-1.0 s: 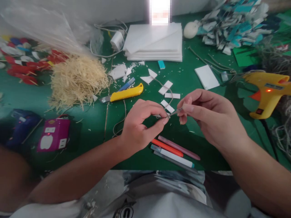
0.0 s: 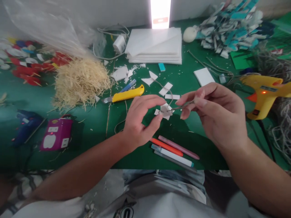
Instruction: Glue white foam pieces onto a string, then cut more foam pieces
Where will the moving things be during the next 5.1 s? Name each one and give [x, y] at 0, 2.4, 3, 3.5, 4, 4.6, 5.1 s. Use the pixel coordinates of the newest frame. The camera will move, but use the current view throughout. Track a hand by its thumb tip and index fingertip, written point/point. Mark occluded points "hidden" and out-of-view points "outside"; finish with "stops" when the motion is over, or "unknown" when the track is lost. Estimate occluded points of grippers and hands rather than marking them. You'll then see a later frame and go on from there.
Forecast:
yellow utility knife: [127, 94] [127, 94] [127, 94] [138, 91] [137, 91] [107, 90] [106, 88]
white foam rectangle: [205, 78] [205, 78] [205, 78] [202, 74] [182, 94] [183, 94] [243, 35]
small teal foam piece: [162, 67] [162, 67] [161, 77] [163, 74] stops
left hand: [160, 113]/[168, 106] [163, 119]/[168, 106] [164, 119]/[167, 110] [135, 96]/[140, 88] [133, 97]/[137, 89] [115, 77]/[102, 81] [105, 69]/[113, 81]

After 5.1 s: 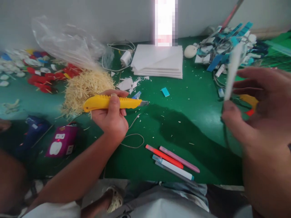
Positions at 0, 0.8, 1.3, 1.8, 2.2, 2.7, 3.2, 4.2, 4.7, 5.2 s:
yellow utility knife: [114, 103] [121, 121] [127, 133] [117, 122] [109, 113] [125, 116] [110, 111] [140, 115] [144, 115] [146, 117]
white foam rectangle: [233, 71] [160, 120] [163, 128] [153, 113] [141, 97] [160, 108] [166, 109] [163, 111] stops
left hand: [116, 91]/[121, 98] [158, 128]/[149, 118] [151, 123]/[151, 130] unknown
right hand: [220, 103]/[230, 67] [176, 129]/[165, 121] [177, 119]/[166, 107] [218, 88]/[219, 78] [195, 101]/[206, 75] [170, 121]/[165, 101] [171, 120]/[169, 105] [171, 121]/[162, 116] stops

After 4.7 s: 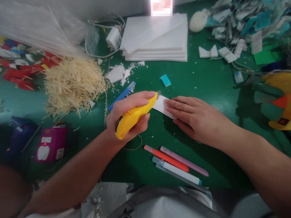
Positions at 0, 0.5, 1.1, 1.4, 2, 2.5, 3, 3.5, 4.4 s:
yellow utility knife: [135, 114] [139, 117] [137, 118] [139, 118] [140, 120] [142, 121] [141, 122] [142, 123] [142, 128]
left hand: [149, 115]/[148, 105] [152, 116]/[158, 107] [151, 118]/[154, 109] [153, 119]/[159, 109] [153, 118]/[160, 109] [155, 119]/[163, 113] [153, 120]/[162, 112] [154, 121]/[165, 114] [152, 123]/[158, 118]

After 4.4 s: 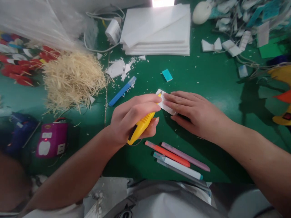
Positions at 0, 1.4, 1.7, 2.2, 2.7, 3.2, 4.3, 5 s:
yellow utility knife: [143, 122] hidden [140, 111] [142, 111] [143, 111] [143, 112] [143, 116] [143, 117]

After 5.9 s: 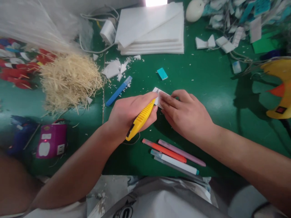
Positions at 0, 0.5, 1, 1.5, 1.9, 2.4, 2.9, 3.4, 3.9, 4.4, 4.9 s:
yellow utility knife: [141, 119] [138, 121] [138, 127] [137, 129] [136, 132] [135, 133] [124, 138] [131, 134] [131, 135] [130, 138] [129, 135]
left hand: [154, 104]/[164, 100] [152, 107]/[159, 101] [148, 111]/[154, 114] [147, 113]/[153, 114] [147, 114]/[153, 106] [147, 115]/[153, 108] [153, 121]/[157, 108] [146, 114]/[152, 107] [146, 116]/[152, 109] [145, 116]/[153, 111] [146, 114]/[152, 107]

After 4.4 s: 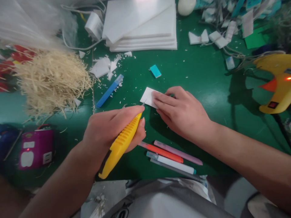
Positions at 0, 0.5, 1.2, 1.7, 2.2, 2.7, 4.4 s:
yellow utility knife: [122, 143] [120, 139] [119, 137] [123, 139] [120, 137] [117, 140] [112, 142]
left hand: [138, 117]/[146, 111] [139, 115]/[145, 107] [138, 112]/[143, 106] [139, 118]/[147, 111] [141, 115]/[149, 108] [136, 114]/[142, 108] [134, 115]/[138, 99]

